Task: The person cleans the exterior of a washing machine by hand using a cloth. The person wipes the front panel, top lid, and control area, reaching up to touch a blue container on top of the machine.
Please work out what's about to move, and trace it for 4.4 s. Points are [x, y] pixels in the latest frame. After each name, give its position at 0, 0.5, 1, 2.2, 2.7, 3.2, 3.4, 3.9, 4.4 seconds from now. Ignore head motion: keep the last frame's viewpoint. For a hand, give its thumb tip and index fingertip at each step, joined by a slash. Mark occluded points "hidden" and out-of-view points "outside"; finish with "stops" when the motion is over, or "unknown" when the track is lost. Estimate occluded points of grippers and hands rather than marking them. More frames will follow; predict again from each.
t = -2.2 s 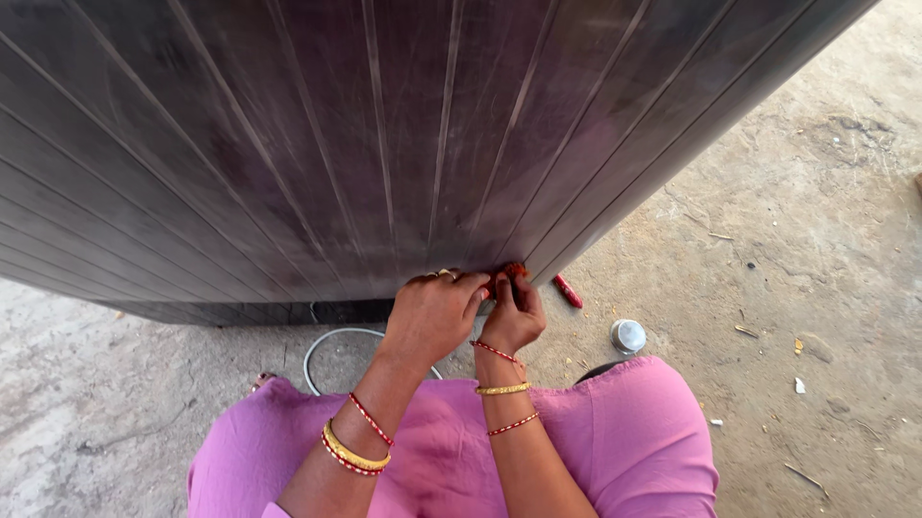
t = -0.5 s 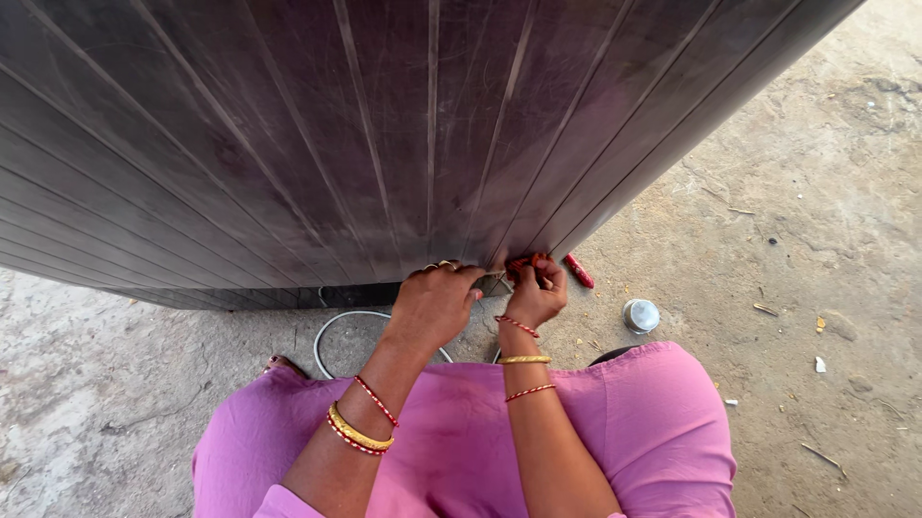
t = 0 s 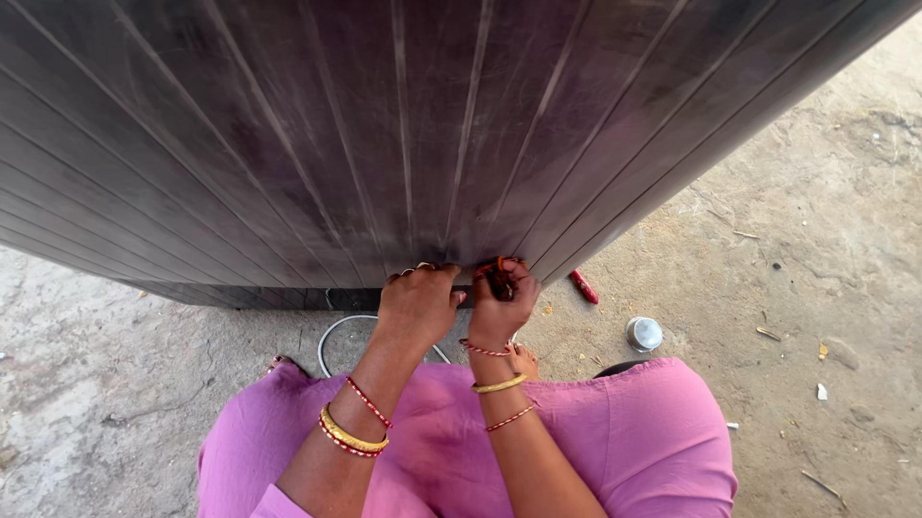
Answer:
orange patterned cloth: [496, 275] [464, 266] [458, 267] [430, 243] [438, 276] [423, 282] [412, 300] [392, 320] [481, 264]
left hand: [464, 296]/[454, 276] [451, 290]/[445, 273] [438, 284]/[428, 278] [414, 299]/[414, 293] [415, 290]/[412, 274] [375, 286]/[366, 271] [374, 299]/[363, 277] [370, 324]/[366, 298] [374, 303]/[364, 290]
right hand: [486, 278]/[505, 272] [460, 274]/[469, 265] [451, 275]/[457, 262] [423, 276]/[423, 254] [394, 319]/[405, 281] [412, 344]/[411, 289] [413, 346]/[415, 296] [403, 297]/[403, 285] [552, 237]/[568, 229]

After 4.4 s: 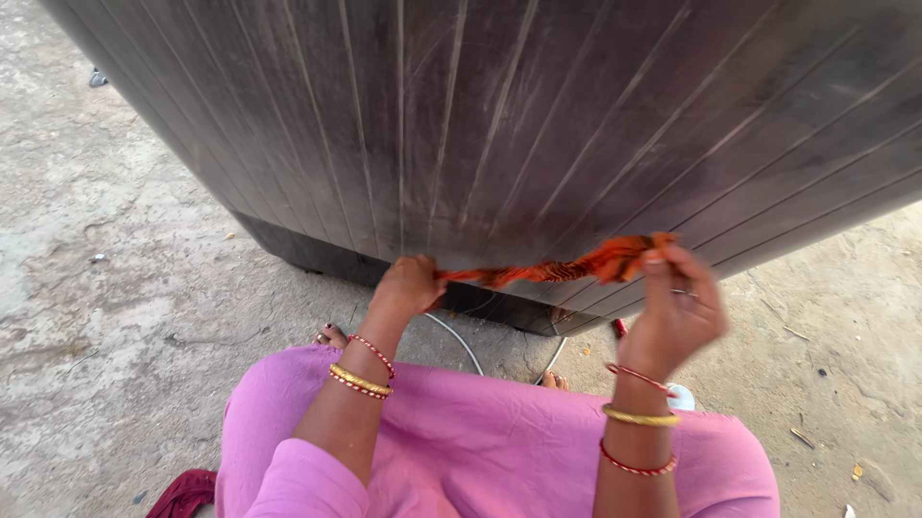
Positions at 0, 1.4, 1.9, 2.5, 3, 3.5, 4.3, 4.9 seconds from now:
orange patterned cloth: [562, 269] [465, 310] [489, 287] [562, 308] [452, 271] [534, 287] [546, 271] [510, 252]
left hand: [442, 286]/[434, 272] [479, 249]/[448, 273] [474, 246]/[455, 264] [465, 252]/[443, 264] [439, 257]/[443, 248] [449, 274]/[445, 268] [426, 278]/[435, 261] [429, 277]/[432, 263]
right hand: [650, 253]/[668, 248] [450, 310]/[456, 295] [486, 289]/[488, 277] [572, 303]/[566, 290] [450, 268]/[449, 256] [542, 275]/[530, 276] [616, 262]/[575, 269] [564, 254]/[531, 247]

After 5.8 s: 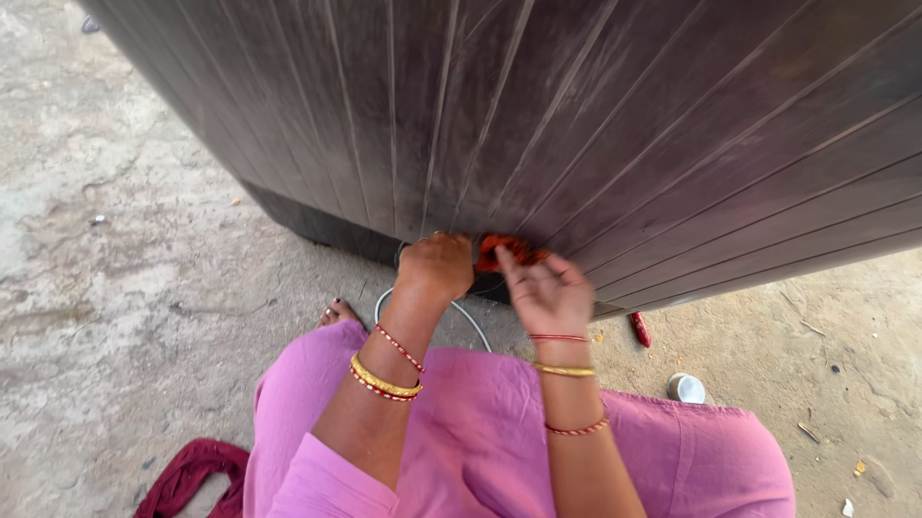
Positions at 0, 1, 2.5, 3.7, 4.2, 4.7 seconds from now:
orange patterned cloth: [504, 252] [510, 218] [433, 258] [387, 230] [360, 243] hidden
left hand: [456, 260]/[455, 249] [415, 249]/[409, 240] [386, 236]/[379, 214] [338, 217]/[325, 200] [301, 199]/[286, 183] [264, 166]/[268, 183]
right hand: [551, 261]/[519, 256] [550, 265]/[519, 230] [440, 278]/[415, 246] [406, 263]/[367, 210] [385, 274]/[335, 221] [390, 302]/[346, 246]

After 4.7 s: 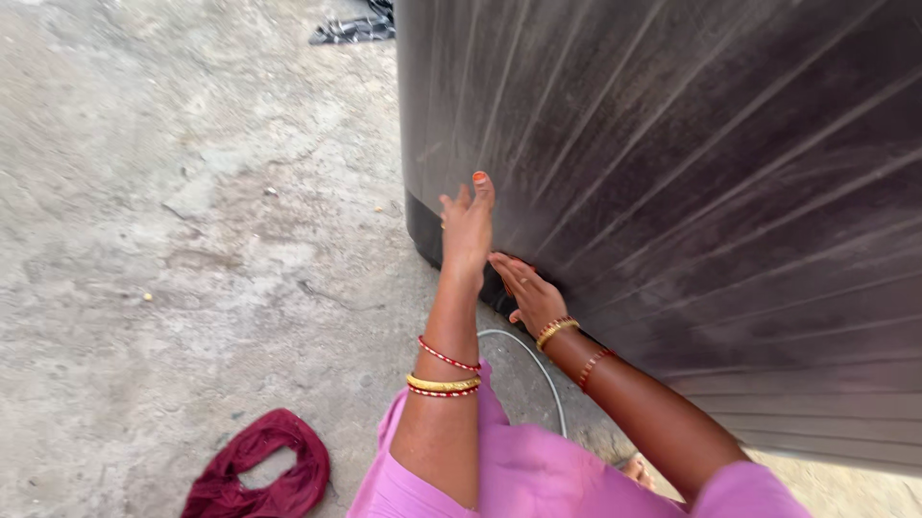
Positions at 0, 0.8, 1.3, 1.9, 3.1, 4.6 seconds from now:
left hand: [485, 172]/[462, 185] [398, 177]/[429, 181] [406, 187]/[440, 174] [379, 186]/[402, 182] [369, 204]/[371, 210] [452, 203]/[438, 183]
right hand: [514, 321]/[497, 258] [488, 261]/[461, 200] [476, 272]/[451, 223] [416, 187]/[400, 143] [411, 196]/[406, 152] [494, 204]/[463, 187]

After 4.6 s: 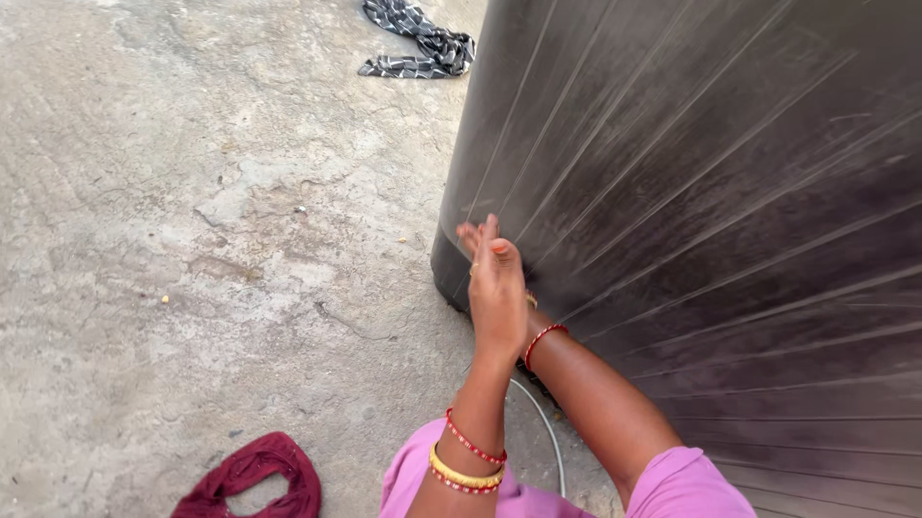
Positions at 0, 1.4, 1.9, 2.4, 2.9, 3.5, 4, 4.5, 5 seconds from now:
orange patterned cloth: [464, 243] [517, 256] [676, 151] [917, 109] [633, 219] [602, 254] [824, 179] [753, 249] [684, 377]
left hand: [502, 242]/[485, 219] [591, 277]/[557, 232] [622, 296]/[591, 215] [663, 320]/[618, 227] [705, 356]/[654, 246] [717, 372]/[664, 255] [746, 398]/[690, 275] [762, 421]/[715, 291] [768, 443]/[753, 331]
right hand: [528, 244]/[499, 223] [545, 283]/[524, 251] [613, 239]/[699, 146] [776, 181]/outside [637, 266]/[650, 219] [611, 312]/[610, 264] [710, 254]/[841, 184] [700, 325]/[777, 260] [665, 400]/[676, 356]

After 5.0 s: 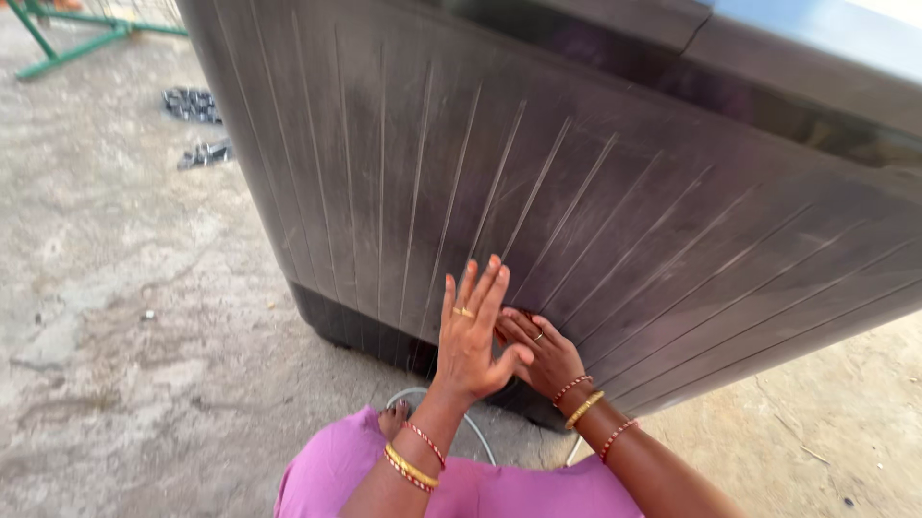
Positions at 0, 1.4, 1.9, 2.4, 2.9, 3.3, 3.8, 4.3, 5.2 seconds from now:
orange patterned cloth: [510, 325] [675, 235] [665, 281] [607, 281] [698, 315] [811, 184] [871, 153] [433, 22] outside
left hand: [537, 347]/[499, 269] [558, 358]/[519, 268] [557, 364]/[526, 278] [565, 353]/[542, 279] [581, 359]/[562, 289] [615, 340]/[588, 280] [680, 313]/[639, 225] [577, 302]/[511, 193] [898, 167]/[870, 36]
right hand: [507, 351]/[495, 312] [573, 282]/[696, 233] [599, 311]/[686, 270] [547, 306]/[627, 276] [624, 312]/[722, 315] [700, 225]/[846, 183] [695, 178]/[898, 165] [381, 109]/outside [845, 257]/outside

